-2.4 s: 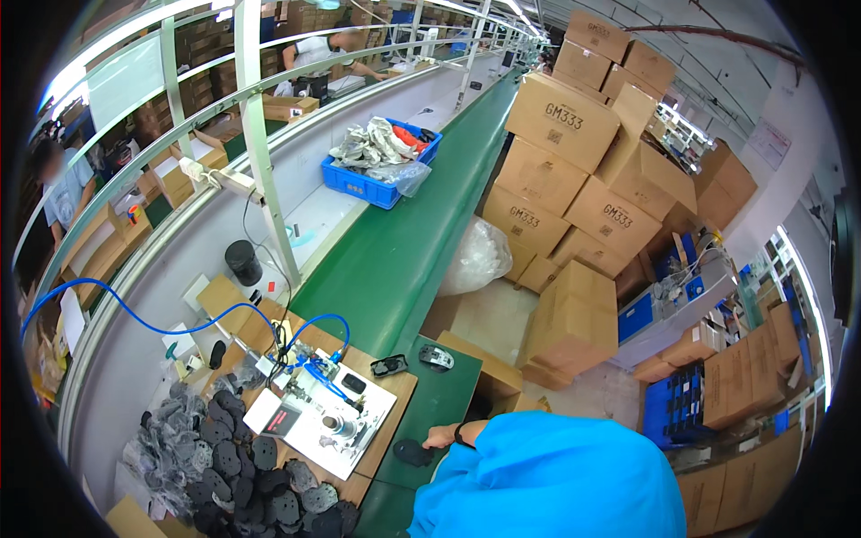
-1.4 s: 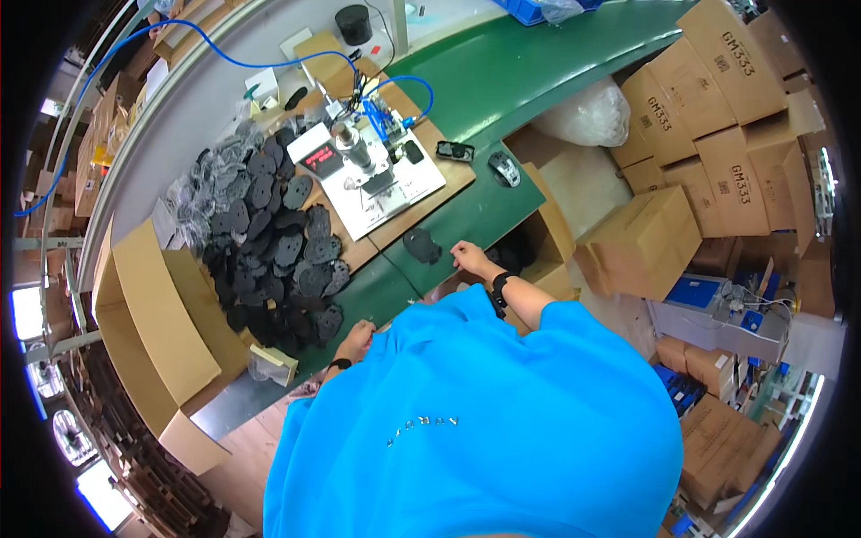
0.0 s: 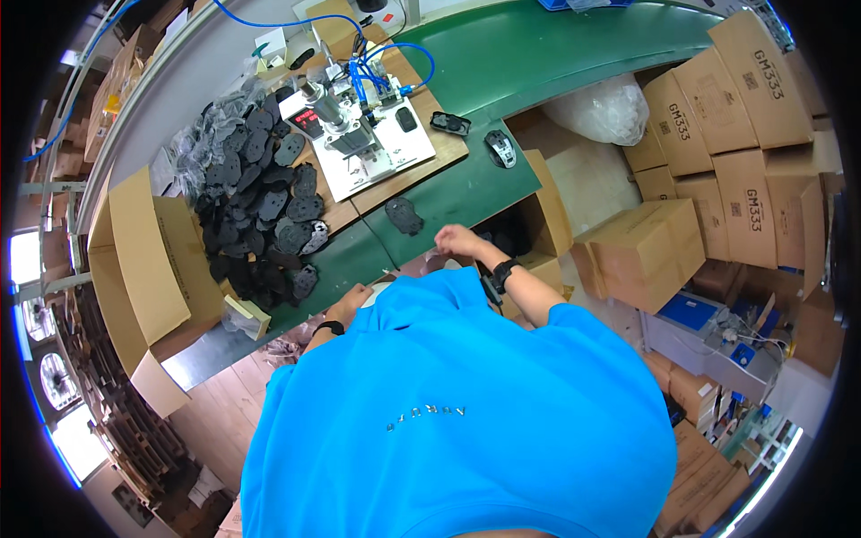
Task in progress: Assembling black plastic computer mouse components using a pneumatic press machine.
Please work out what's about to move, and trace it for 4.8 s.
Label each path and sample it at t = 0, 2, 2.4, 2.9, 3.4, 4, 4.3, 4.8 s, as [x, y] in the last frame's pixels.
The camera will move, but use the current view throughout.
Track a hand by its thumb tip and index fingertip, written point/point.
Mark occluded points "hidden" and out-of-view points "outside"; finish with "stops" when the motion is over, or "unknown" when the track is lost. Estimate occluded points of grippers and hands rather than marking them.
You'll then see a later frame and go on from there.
small black plastic piece: hidden [446, 139] [452, 139] [463, 151] [416, 179] [356, 245] [350, 243] [397, 214]
left hand: [373, 289]/[369, 290] [313, 311]/[318, 309] [306, 303]/[311, 300] [298, 255]/[305, 252] [275, 225]/[288, 218] [206, 268]/[213, 250] [189, 277]/[198, 261] [219, 252]/[228, 244]
right hand: [438, 244]/[436, 245] [452, 143]/[452, 137] [455, 137]/[458, 131] [462, 147]/[461, 141] [415, 167]/[407, 173] [344, 232]/[340, 247] [336, 236]/[334, 246] [389, 210]/[391, 206]

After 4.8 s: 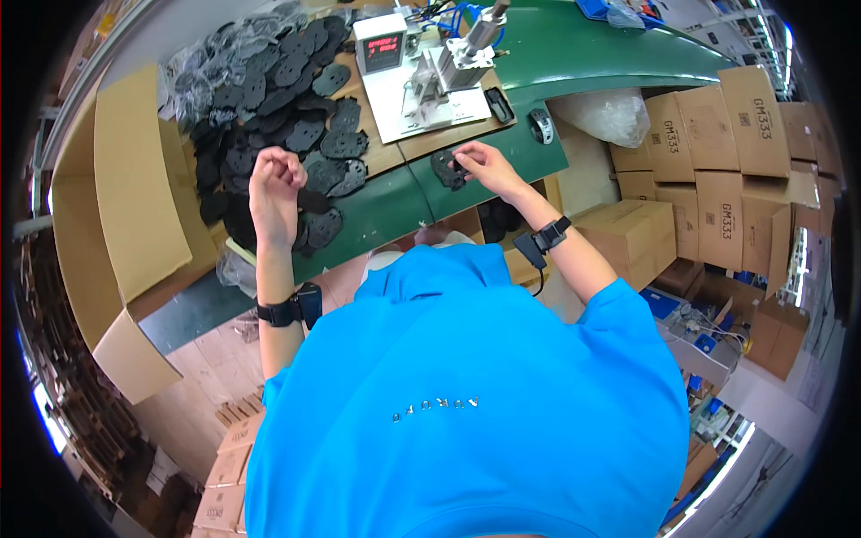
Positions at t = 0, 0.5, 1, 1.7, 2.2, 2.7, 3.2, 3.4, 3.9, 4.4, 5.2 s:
small black plastic piece: [457, 164] [508, 108] [497, 107] [502, 118] stops
left hand: [269, 165]/[283, 157] [282, 204]/[290, 203] [300, 218]/[306, 213] [384, 228]/[383, 227] [370, 209]/[384, 228] [372, 211]/[383, 231] [374, 213]/[381, 234] [374, 213]/[380, 235] [374, 214]/[380, 233] [381, 224]/[379, 227] [399, 109]/[394, 94]
right hand: [458, 158]/[455, 154] [507, 111]/[509, 101] [498, 110]/[503, 107] [502, 236]/[497, 234] [485, 255]/[480, 256] stops

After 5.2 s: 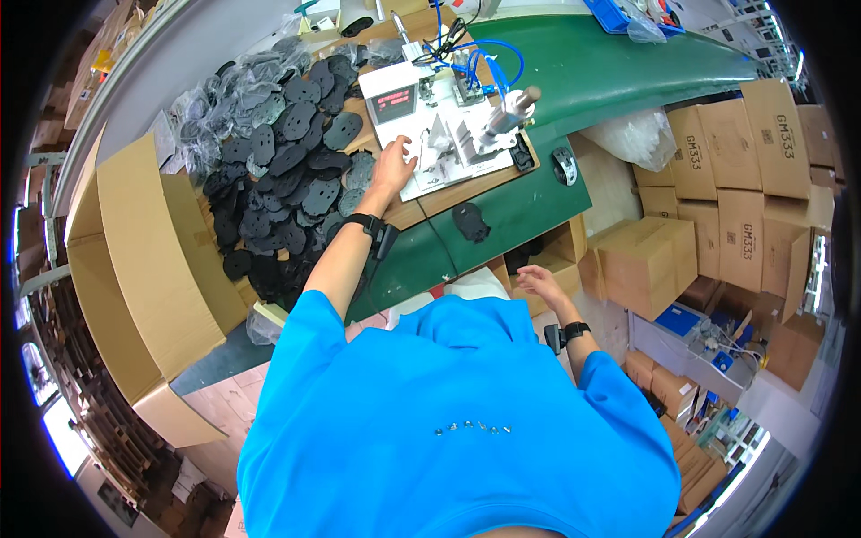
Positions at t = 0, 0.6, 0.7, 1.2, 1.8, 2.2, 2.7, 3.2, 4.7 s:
thin metal tool: [421, 151] [413, 142] [409, 141] [404, 178] [422, 213] [424, 202] [422, 200] [426, 202] [458, 253]
left hand: [415, 160]/[409, 144] [412, 149]/[408, 140] [409, 148]/[405, 140] [390, 165]/[392, 159] [414, 206]/[411, 200] [414, 199]/[412, 192] [416, 194]/[415, 190] [417, 195]/[418, 192] [445, 242]/[448, 238]
right hand: [522, 275]/[518, 270] [552, 243]/[545, 243] [550, 236]/[542, 237] [484, 217]/[478, 220] [431, 234]/[434, 238] [433, 223]/[438, 228] [434, 220]/[436, 223] [437, 219]/[438, 226] [468, 270]/[468, 275]

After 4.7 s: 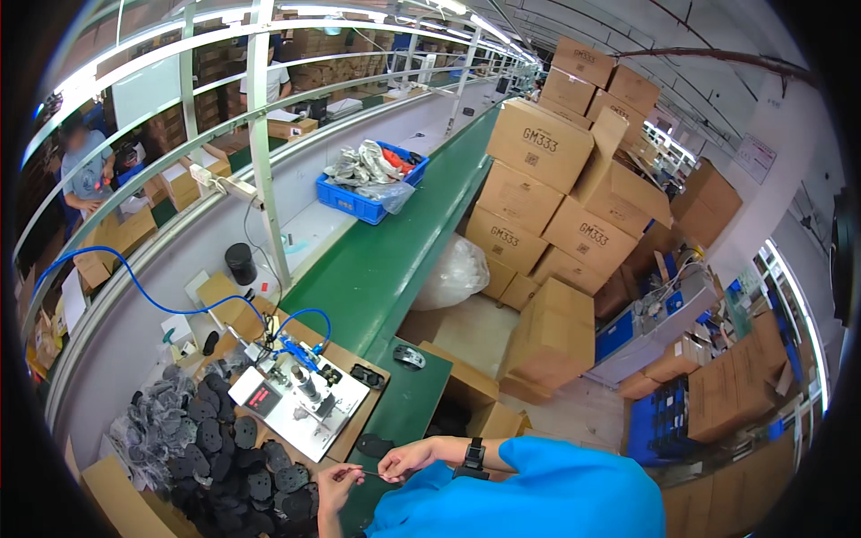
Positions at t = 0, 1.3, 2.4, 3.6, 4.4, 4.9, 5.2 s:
thin metal tool: [370, 473] [354, 483] [359, 481] hidden [343, 481] [340, 483] [344, 497]
left hand: [358, 472]/[359, 468] [342, 481]/[344, 480] [342, 471]/[352, 484] [296, 478]/[301, 490] [335, 480]/[340, 482] [336, 484]/[337, 480] [345, 500]/[348, 499]
right hand: [385, 479]/[390, 482] [363, 484]/[371, 490] [367, 478]/[377, 484] [557, 224]/[587, 166] [354, 488]/[364, 487] [352, 483]/[367, 490] [364, 499]/[378, 500]

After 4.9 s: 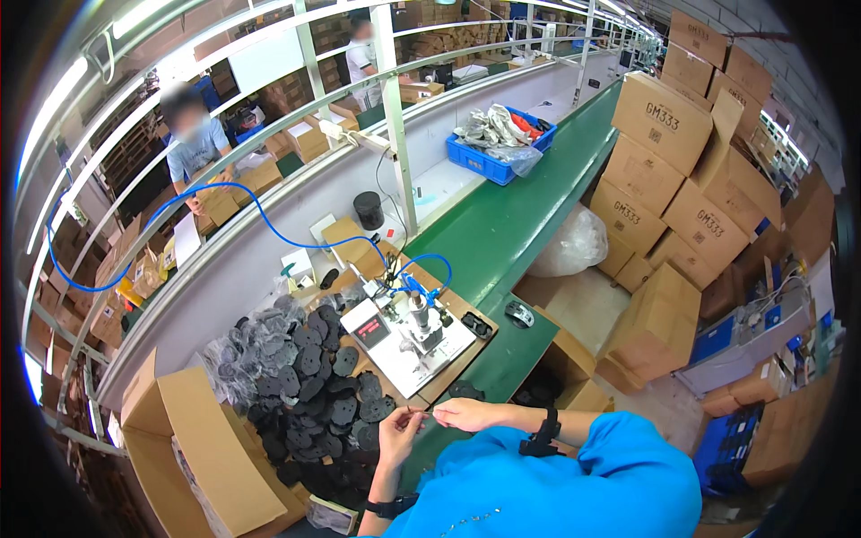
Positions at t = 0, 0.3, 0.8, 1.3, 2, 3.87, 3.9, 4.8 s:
thin metal tool: [424, 413] [421, 428] [417, 451] [402, 405] [390, 363] [398, 350] stops
left hand: [420, 415]/[422, 412] [422, 432]/[426, 432] [416, 453]/[419, 450] [387, 409]/[388, 408] [386, 360]/[383, 365] [409, 490]/[401, 481] [407, 490]/[399, 481] [399, 490]/[401, 484]
right hand: [435, 416]/[447, 426] [440, 434]/[453, 438] [432, 454]/[445, 459] [456, 420]/[458, 423] [531, 402]/[527, 409] [474, 407]/[469, 394] [475, 407]/[469, 394] [479, 403]/[467, 387]

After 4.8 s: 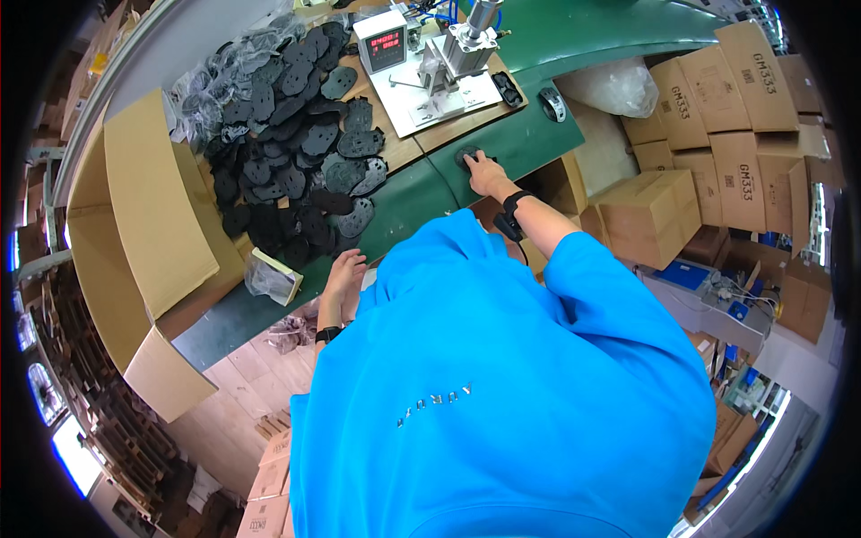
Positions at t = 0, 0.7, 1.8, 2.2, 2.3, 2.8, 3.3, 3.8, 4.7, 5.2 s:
flat black mouse base plate: [354, 217] [354, 217] [354, 217] [354, 217] [354, 217] [354, 217] [354, 217] [354, 217] [369, 214] [384, 205]
left hand: [354, 255]/[358, 249] [360, 255]/[363, 250] [404, 253]/[397, 248] [406, 252]/[401, 251] [403, 248]/[398, 245] [428, 265]/[415, 267] [380, 256]/[375, 246] [345, 256]/[334, 236] [344, 260]/[341, 244] [361, 261]/[362, 244]
right hand: [474, 177]/[467, 155] [470, 176]/[467, 158] [475, 183]/[464, 165] [471, 185]/[463, 170] [471, 185]/[462, 170] [480, 187]/[468, 166] [476, 182]/[470, 165] [433, 213]/[430, 202] [394, 229]/[379, 215] [416, 221]/[400, 207]

